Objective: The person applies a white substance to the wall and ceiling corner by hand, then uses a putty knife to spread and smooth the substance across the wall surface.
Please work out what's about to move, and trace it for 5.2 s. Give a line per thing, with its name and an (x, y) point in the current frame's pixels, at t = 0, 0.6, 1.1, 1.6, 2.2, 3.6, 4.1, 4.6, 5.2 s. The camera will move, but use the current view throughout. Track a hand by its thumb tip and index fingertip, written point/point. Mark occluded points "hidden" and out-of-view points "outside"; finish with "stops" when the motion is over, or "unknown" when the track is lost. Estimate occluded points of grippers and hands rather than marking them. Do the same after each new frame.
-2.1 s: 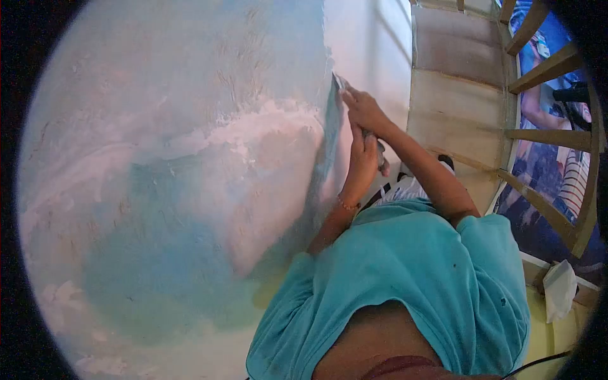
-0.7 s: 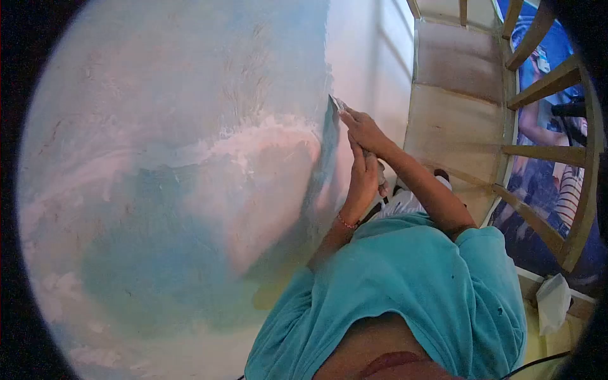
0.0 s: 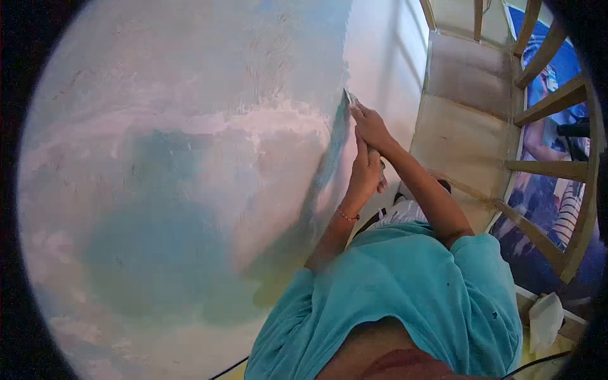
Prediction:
putty knife with green handle: (365, 131) (368, 129) (372, 121) (373, 105) (377, 108) (366, 168) (360, 175) stops
left hand: (375, 147)/(366, 131) (378, 143)/(359, 124) (365, 144)/(349, 131) (382, 121)/(364, 104) (389, 122)/(372, 107) (358, 157)/(376, 166) (353, 165)/(364, 173) (352, 165)/(360, 173) (354, 165)/(358, 171)
right hand: (351, 107)/(353, 103) (355, 104)/(356, 99) (350, 104)/(348, 100) (359, 82)/(357, 84) (363, 82)/(362, 80) (366, 175)/(367, 165) (357, 179)/(357, 165) stops

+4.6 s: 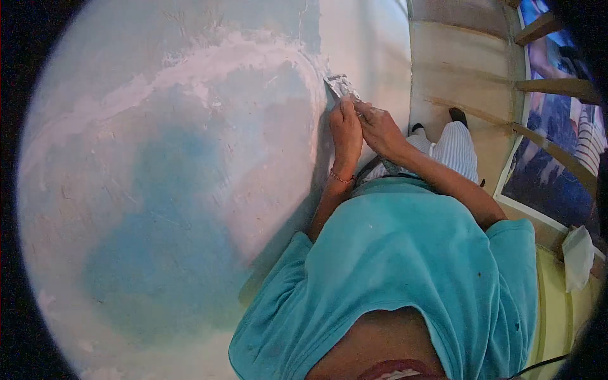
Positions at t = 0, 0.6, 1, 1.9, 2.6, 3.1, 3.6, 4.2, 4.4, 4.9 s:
putty knife with green handle: (360, 112) (361, 112) (359, 105) (360, 99) (360, 104) (357, 95) (355, 103) (353, 93) (355, 105) (354, 99)
left hand: (346, 98)/(359, 106) (348, 98)/(356, 105) (341, 92)/(351, 105) (342, 82)/(352, 97) (342, 83)/(351, 100) (339, 79)/(349, 95) (336, 87)/(348, 102) (333, 80)/(348, 91) (336, 84)/(347, 99) (334, 82)/(347, 98)
right hand: (356, 118)/(352, 101) (356, 112)/(353, 99) (351, 104)/(349, 93) (353, 91)/(348, 80) (351, 96)/(347, 82) (350, 91)/(346, 77) (348, 99)/(346, 85) (348, 91)/(344, 84) (346, 101)/(346, 92) (349, 98)/(344, 84)

